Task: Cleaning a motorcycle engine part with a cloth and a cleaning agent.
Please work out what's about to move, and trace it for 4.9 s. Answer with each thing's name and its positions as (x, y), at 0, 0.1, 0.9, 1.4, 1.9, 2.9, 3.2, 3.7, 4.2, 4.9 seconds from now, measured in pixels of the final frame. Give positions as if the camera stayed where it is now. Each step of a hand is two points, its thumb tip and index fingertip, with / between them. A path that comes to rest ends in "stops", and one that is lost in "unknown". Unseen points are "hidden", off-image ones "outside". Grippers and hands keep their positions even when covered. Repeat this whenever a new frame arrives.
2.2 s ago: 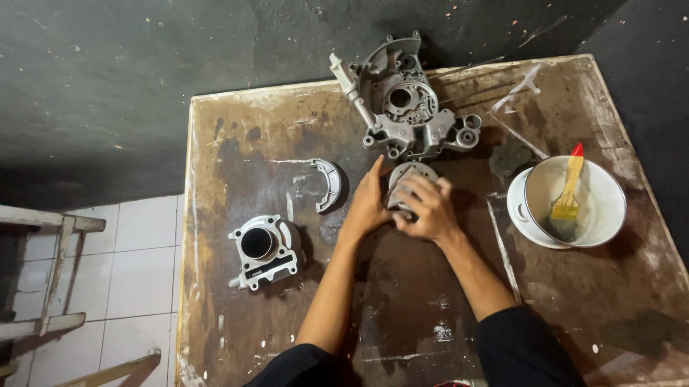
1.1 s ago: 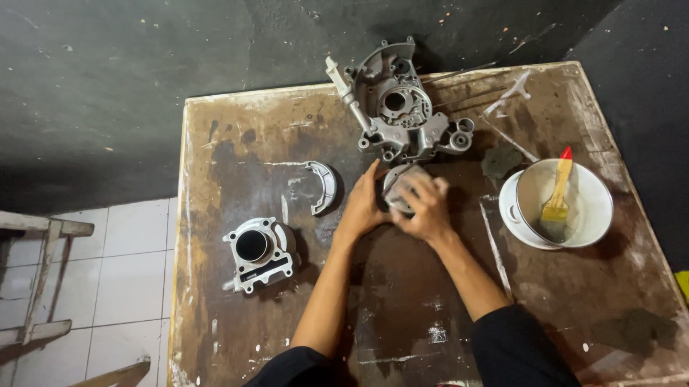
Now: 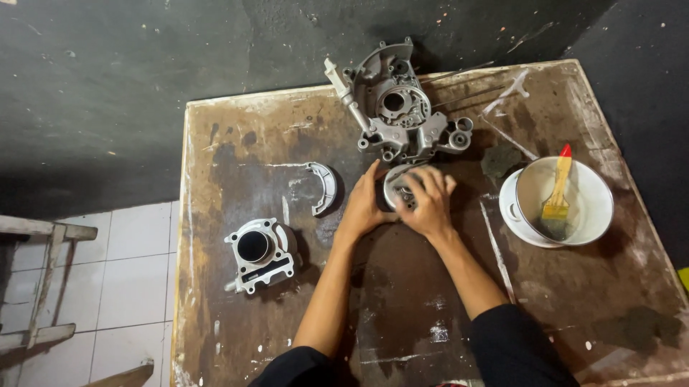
small grey cloth: (410, 175) (401, 194) (403, 209) (409, 214) (427, 191) (402, 210) (405, 209) (418, 201) (427, 193) (405, 214)
left hand: (399, 215)/(377, 159) (395, 210)/(377, 159) (398, 212)/(379, 160) (400, 216)/(378, 161) (403, 218)/(376, 159) (397, 216)/(378, 163) (396, 217)/(380, 165) (403, 218)/(384, 172) stops
right hand: (398, 194)/(406, 179) (391, 209)/(397, 190) (400, 235)/(409, 206) (410, 226)/(417, 206) (406, 221)/(423, 193) (402, 235)/(409, 208) (401, 236)/(407, 211) (405, 224)/(419, 198) (409, 221)/(424, 195) (404, 230)/(413, 207)

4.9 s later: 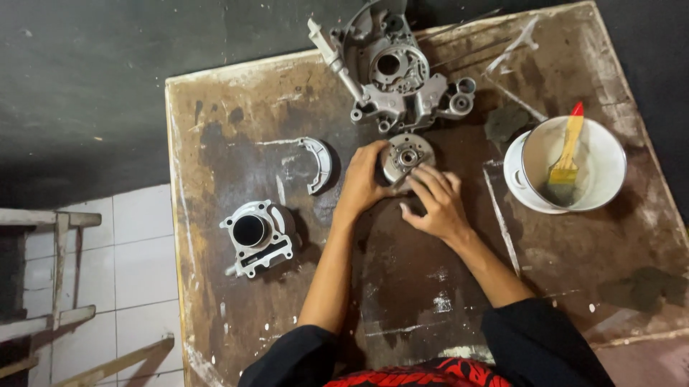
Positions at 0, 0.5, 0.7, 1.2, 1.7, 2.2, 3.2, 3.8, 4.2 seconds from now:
small grey cloth: (407, 183) (428, 163) (429, 160) (405, 180) (410, 182) (427, 165) (400, 162) stops
right hand: (407, 199)/(415, 176) (411, 191)/(422, 166) (409, 191)/(417, 170) (401, 206)/(406, 179) (406, 196)/(419, 172) (408, 191)/(425, 162) (401, 177)/(408, 152) (387, 190)/(396, 163) (404, 177)/(403, 165)

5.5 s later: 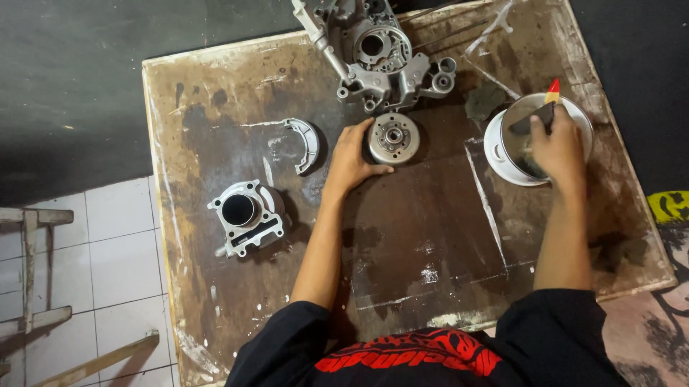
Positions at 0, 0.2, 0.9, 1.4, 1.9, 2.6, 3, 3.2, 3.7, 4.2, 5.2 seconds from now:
small grey cloth: (532, 121) (523, 129) (521, 128) (398, 130) (394, 122) (388, 130) (399, 120) (389, 129) (405, 116) stops
left hand: (391, 171)/(371, 119) (391, 171)/(371, 117) (390, 169)/(371, 116) (392, 168)/(372, 117) (379, 156)/(370, 115) (378, 155)/(370, 112) (386, 164)/(373, 115) (379, 154)/(370, 114) (383, 162)/(371, 113) stops
right hand: (534, 119)/(540, 115) (526, 130)/(538, 115) (524, 119)/(521, 114) (393, 150)/(389, 133) (379, 157)/(386, 126) (376, 162)/(379, 145) (382, 144)/(390, 125) (375, 164)/(382, 141) (382, 149)/(390, 124) (381, 147)/(390, 125) (385, 143)/(391, 126)

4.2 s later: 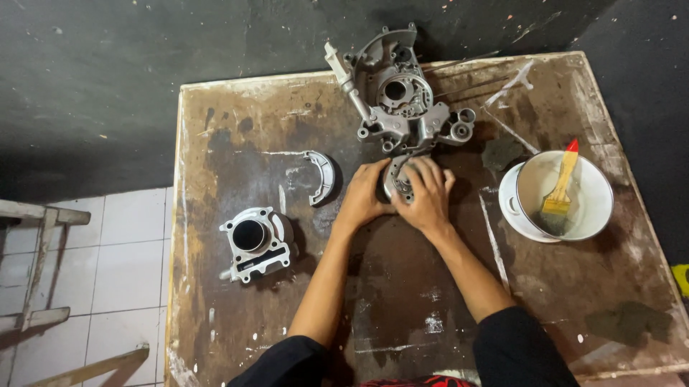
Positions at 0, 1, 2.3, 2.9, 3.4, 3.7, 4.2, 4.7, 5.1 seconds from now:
small grey cloth: (415, 164) (418, 164) (408, 165) (422, 182) (420, 183) (422, 183) (419, 183) (419, 185) (420, 194)
right hand: (393, 188)/(405, 167) (397, 184)/(405, 168) (393, 193)/(398, 176) (405, 187)/(420, 173) (409, 185)/(419, 173) (407, 185)/(417, 170) (409, 186)/(419, 179) (411, 184)/(419, 176) (412, 193)/(419, 190)

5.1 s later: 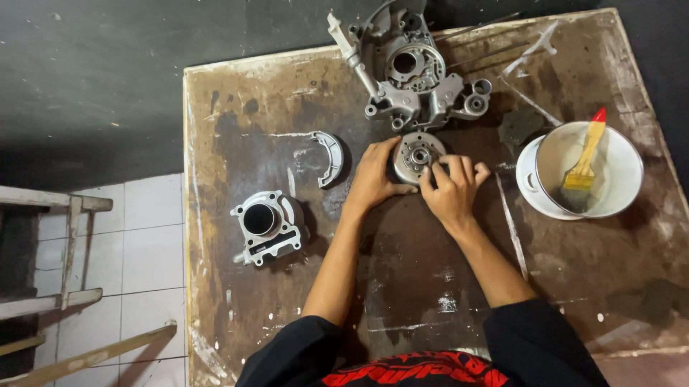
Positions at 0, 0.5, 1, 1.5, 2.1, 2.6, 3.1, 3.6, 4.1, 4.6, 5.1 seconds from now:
small grey cloth: (435, 171) (430, 177) (445, 160) (441, 173) (443, 157) (443, 155) (442, 155) (441, 153) (428, 179) (416, 167) (416, 172)
right hand: (426, 170)/(433, 167) (420, 178)/(428, 183) (425, 178)/(428, 175) (428, 202)/(436, 175) (425, 189)/(436, 165) (415, 196)/(436, 158) (415, 198)/(435, 163) (413, 193)/(433, 162) (401, 209)/(422, 176) (397, 205)/(408, 168) (402, 214)/(410, 174)

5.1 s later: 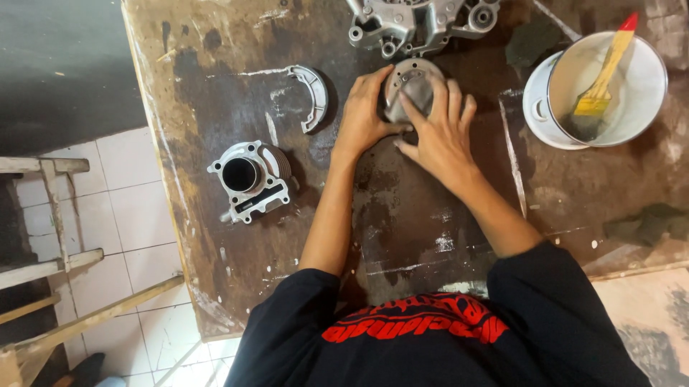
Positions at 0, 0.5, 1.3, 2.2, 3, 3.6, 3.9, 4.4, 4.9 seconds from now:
small grey cloth: (413, 97) (411, 105) (405, 94) (412, 100) (412, 104) (436, 106) (442, 87) (449, 69) (455, 73)
right hand: (398, 149)/(406, 100) (382, 159)/(408, 104) (376, 147)/(401, 79) (400, 153)/(401, 101) (399, 148)/(398, 110) (410, 156)/(428, 107) (409, 148)/(432, 98) (401, 131)/(442, 70) (394, 153)/(445, 77)

